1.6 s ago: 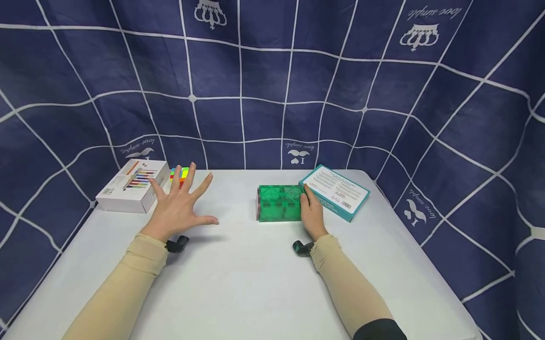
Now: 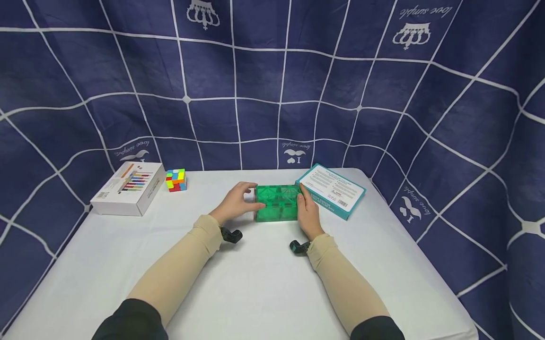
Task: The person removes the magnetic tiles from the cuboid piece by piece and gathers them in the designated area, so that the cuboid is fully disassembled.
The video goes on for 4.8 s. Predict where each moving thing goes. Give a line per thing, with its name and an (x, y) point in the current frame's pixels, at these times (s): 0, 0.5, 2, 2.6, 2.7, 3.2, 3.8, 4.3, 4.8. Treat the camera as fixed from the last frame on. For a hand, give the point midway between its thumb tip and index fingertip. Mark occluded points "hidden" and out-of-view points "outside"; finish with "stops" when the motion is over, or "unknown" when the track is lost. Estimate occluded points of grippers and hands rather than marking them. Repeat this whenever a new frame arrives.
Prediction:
green square magnetic tile: (267, 194) (268, 194) (267, 194) (268, 193) (268, 194) (267, 192) (240, 192) (185, 208) (165, 219)
left hand: (257, 196) (257, 197) (257, 196) (258, 194) (258, 194) (260, 197) (228, 195) (171, 211) (150, 223)

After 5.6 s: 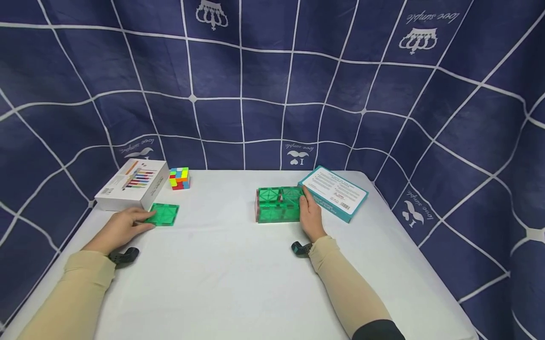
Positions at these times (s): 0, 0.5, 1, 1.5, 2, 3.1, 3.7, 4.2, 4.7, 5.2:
pink square magnetic tile: (256, 205) (256, 205) (256, 205) (256, 205) (250, 206) (205, 210) (198, 212) stops
left hand: (146, 222) (147, 223) (226, 218) (257, 213) (246, 212) (193, 216) (183, 223) (180, 223) (192, 219) (249, 212)

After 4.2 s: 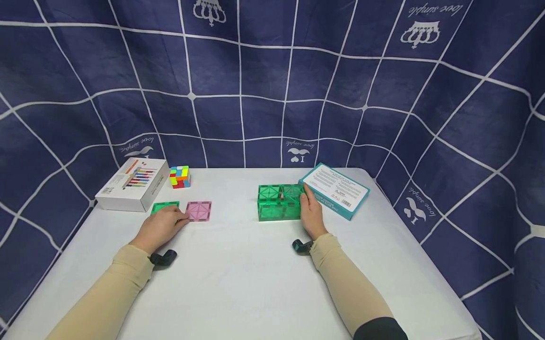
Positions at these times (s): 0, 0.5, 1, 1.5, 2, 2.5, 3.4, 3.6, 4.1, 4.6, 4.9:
green square magnetic tile: (270, 212) (270, 212) (270, 212) (271, 211) (270, 211) (266, 213) (232, 207) stops
left hand: (181, 222) (192, 217) (250, 210) (260, 208) (260, 210) (252, 206) (217, 198) (218, 197) (217, 202) (235, 191) (255, 188)

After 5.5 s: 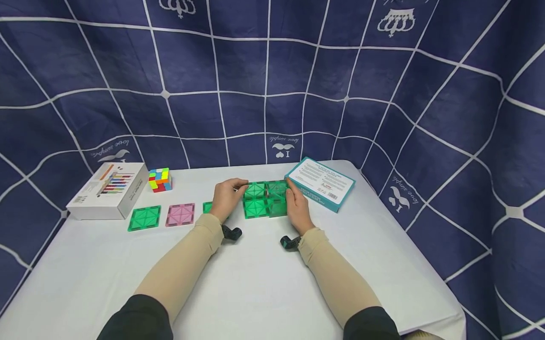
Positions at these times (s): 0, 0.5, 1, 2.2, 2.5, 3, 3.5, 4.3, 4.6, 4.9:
green square magnetic tile: (255, 190) (252, 187) (241, 184) (134, 256) (136, 253) stops
left hand: (243, 185) (240, 183) (225, 180) (120, 244) (124, 246) (126, 244) (136, 237) (246, 209) stops

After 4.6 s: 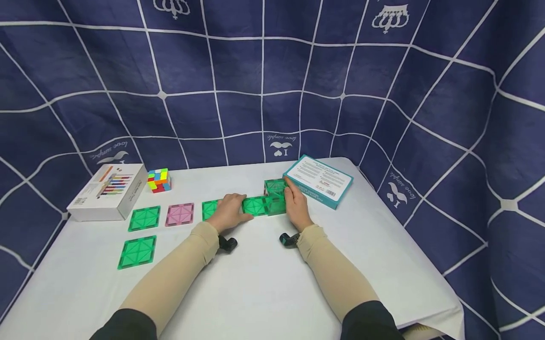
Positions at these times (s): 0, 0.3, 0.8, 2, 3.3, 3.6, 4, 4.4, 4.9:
green square magnetic tile: (254, 206) (252, 204) (245, 203) (178, 243) stops
left hand: (245, 207) (244, 206) (236, 209) (165, 251) (264, 203) (270, 200) (270, 198) (270, 197) (271, 193)
right hand: (283, 182) (283, 182) (283, 182) (286, 181) (288, 186) (288, 187) (283, 186) (276, 194) (276, 195)

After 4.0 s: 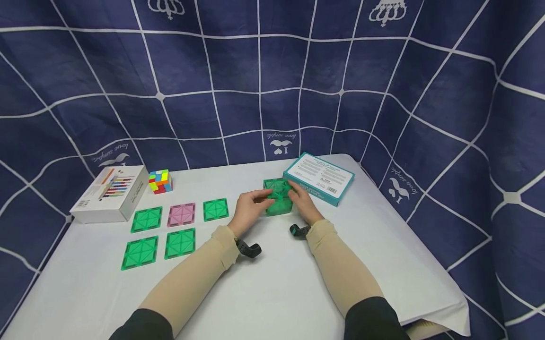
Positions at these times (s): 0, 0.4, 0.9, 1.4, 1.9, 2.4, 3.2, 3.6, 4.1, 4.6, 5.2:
green square magnetic tile: (276, 188) (276, 188) (277, 187) (255, 194) (215, 235) stops
green square magnetic tile: (278, 206) (278, 206) (278, 206) (278, 206) (278, 206) (278, 206) (278, 206) (278, 206) (278, 206) (264, 214) (177, 267)
left hand: (270, 196) (270, 195) (271, 191) (244, 206) (205, 245) (206, 249) (239, 224) (266, 202) (268, 204) (248, 206) (161, 252)
right hand: (283, 184) (277, 193) (277, 193) (282, 186) (284, 185) stops

